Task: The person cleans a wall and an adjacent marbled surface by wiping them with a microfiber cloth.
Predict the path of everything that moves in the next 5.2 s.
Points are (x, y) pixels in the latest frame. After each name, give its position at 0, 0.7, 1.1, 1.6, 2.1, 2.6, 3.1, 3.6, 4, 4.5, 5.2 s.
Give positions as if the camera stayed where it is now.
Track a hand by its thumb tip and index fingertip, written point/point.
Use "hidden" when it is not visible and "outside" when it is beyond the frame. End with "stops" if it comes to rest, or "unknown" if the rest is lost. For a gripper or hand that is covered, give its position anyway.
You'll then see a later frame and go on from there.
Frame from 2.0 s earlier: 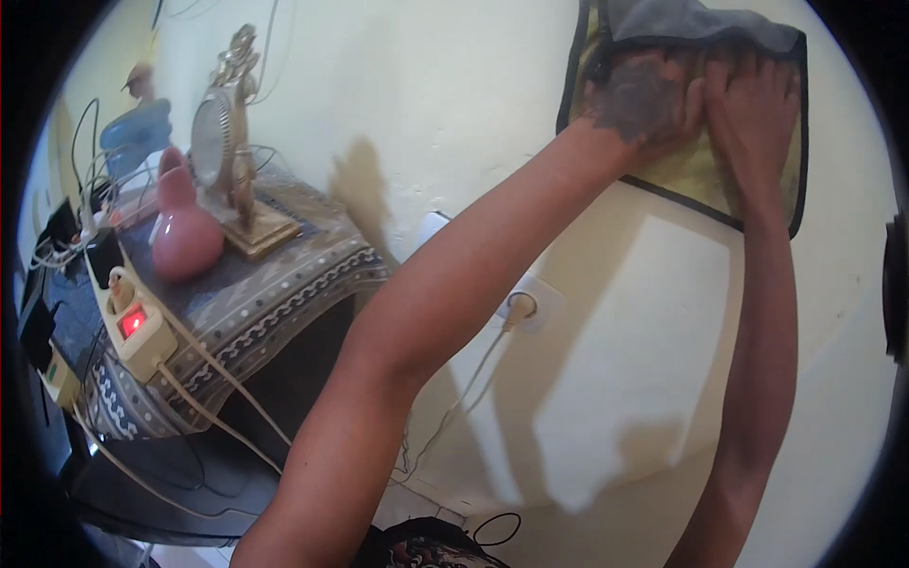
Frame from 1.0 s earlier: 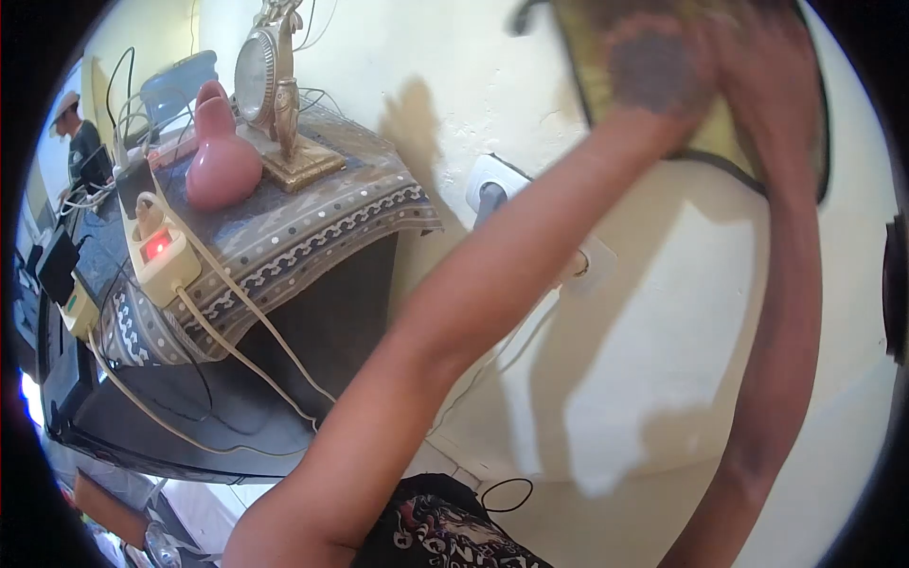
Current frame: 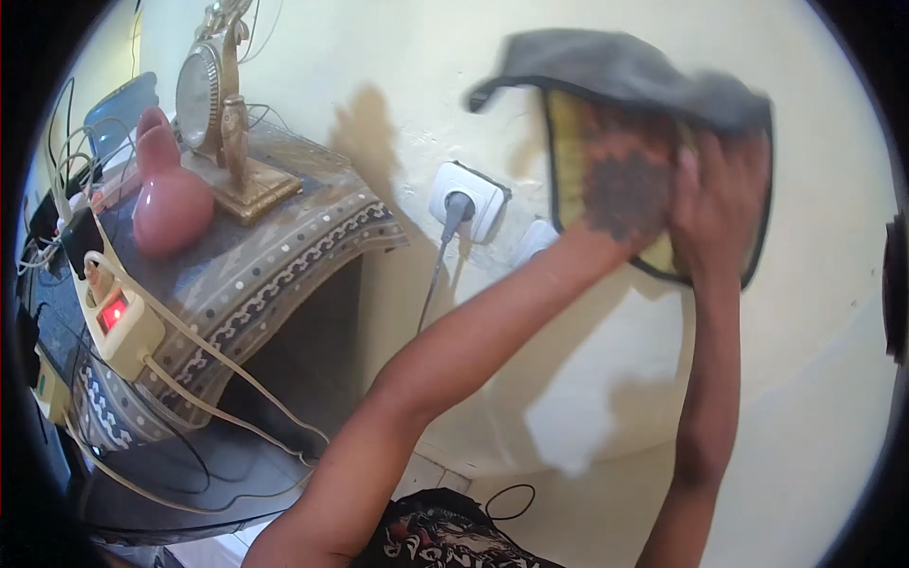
gray and yellow microfiber cloth: (653, 135) (602, 382) (527, 387) (536, 369) (490, 356) (439, 331) (457, 392) (481, 321) (489, 397) (679, 412) (611, 366)
left hand: (676, 164)/(662, 121) (603, 388)/(598, 367) (566, 400)/(558, 384) (550, 374)/(539, 359) (502, 355)/(494, 341) (459, 320)/(452, 306) (496, 384)/(488, 363) (525, 333)/(517, 309) (552, 403)/(545, 380) (653, 430)/(661, 416) (622, 369)/(628, 342)
right hand: (686, 156)/(699, 127) (605, 384)/(622, 370) (544, 398)/(553, 386) (545, 386)/(556, 368) (495, 385)/(498, 372) (452, 375)/(453, 363) (476, 422)/(473, 401) (491, 378)/(503, 355) (496, 433)/(507, 420) (629, 437)/(648, 420) (610, 400)/(623, 377)

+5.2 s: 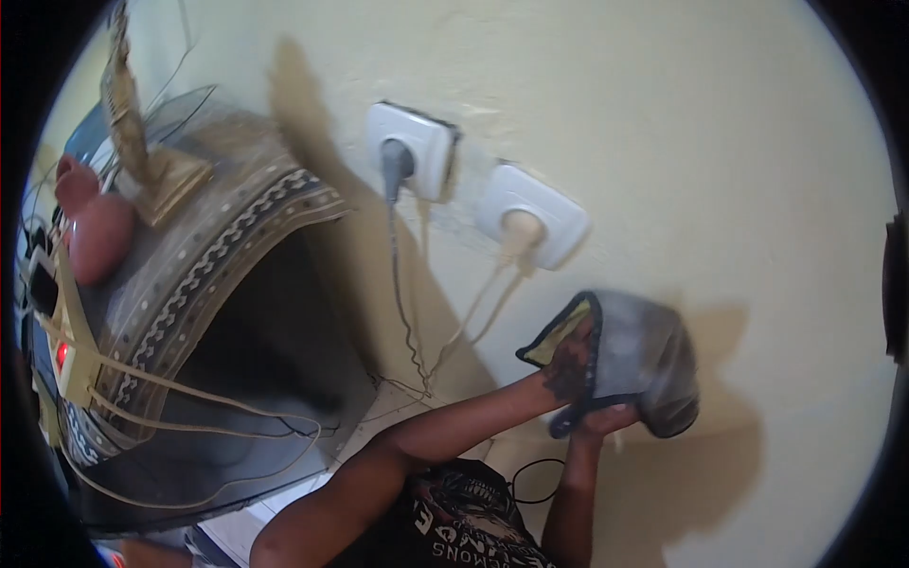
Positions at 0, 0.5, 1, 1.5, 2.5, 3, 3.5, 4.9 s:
gray and yellow microfiber cloth: (625, 358) (634, 365) (626, 344) (625, 370) (670, 403) (669, 397) (665, 319) (694, 352)
left hand: (637, 367)/(648, 332) (619, 374)/(641, 346) (625, 374)/(634, 337) (572, 392)/(573, 366) (591, 363)/(570, 310) (577, 393)/(562, 348) (583, 389)/(573, 355) (625, 383)/(645, 349)
right hand: (620, 399)/(642, 367) (608, 383)/(620, 360) (632, 395)/(651, 369) (620, 373)/(655, 350) (665, 390)/(656, 370) (631, 381)/(647, 360) (627, 306)/(690, 279) (685, 315)/(745, 319)

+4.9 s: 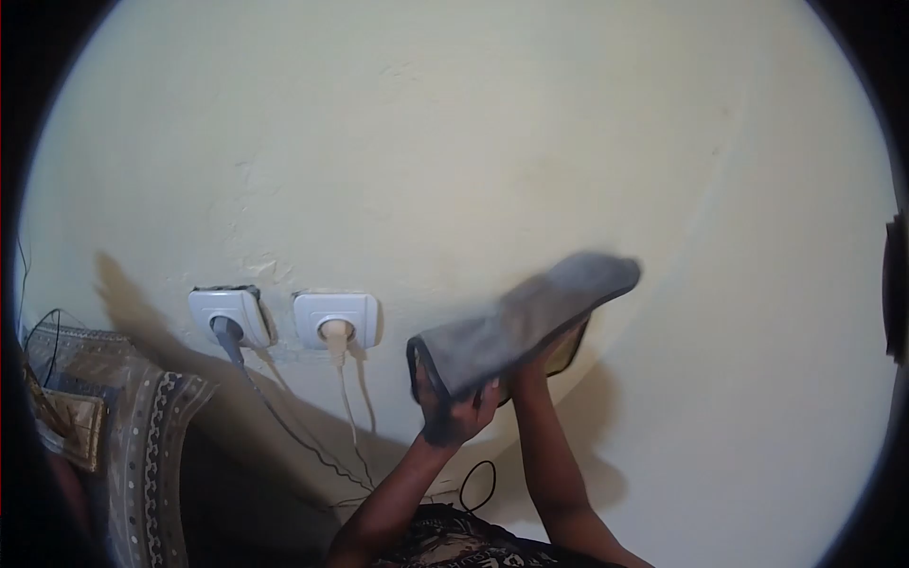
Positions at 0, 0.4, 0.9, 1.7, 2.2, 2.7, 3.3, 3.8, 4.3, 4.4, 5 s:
gray and yellow microfiber cloth: (523, 324) (571, 303) (575, 367) (475, 511) outside (252, 514) (264, 512) (273, 508) (272, 514) (246, 488) (320, 529)
left hand: (488, 379)/(483, 348) (526, 380)/(518, 353) (552, 421)/(531, 403) outside outside outside outside outside outside outside outside
right hand: (498, 304)/(548, 273) (551, 290)/(622, 258) (543, 368)/(587, 332) unknown

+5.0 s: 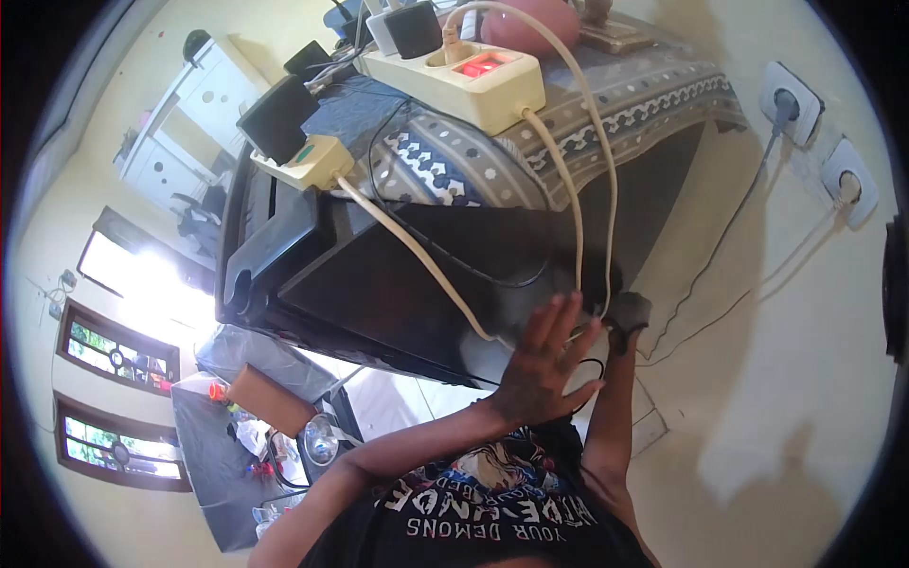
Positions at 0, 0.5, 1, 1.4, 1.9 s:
gray and yellow microfiber cloth: (626, 312) (606, 442) (489, 375) (510, 370) (553, 338)
left hand: (596, 376)/(587, 314) (471, 434)/(483, 414) (450, 441)/(458, 396) (457, 438)/(471, 397) (473, 428)/(492, 384)
right hand: (619, 298)/(616, 293) (607, 415)/(627, 413) (543, 396)/(563, 394) (553, 386)/(566, 382) (569, 325)/(572, 318)

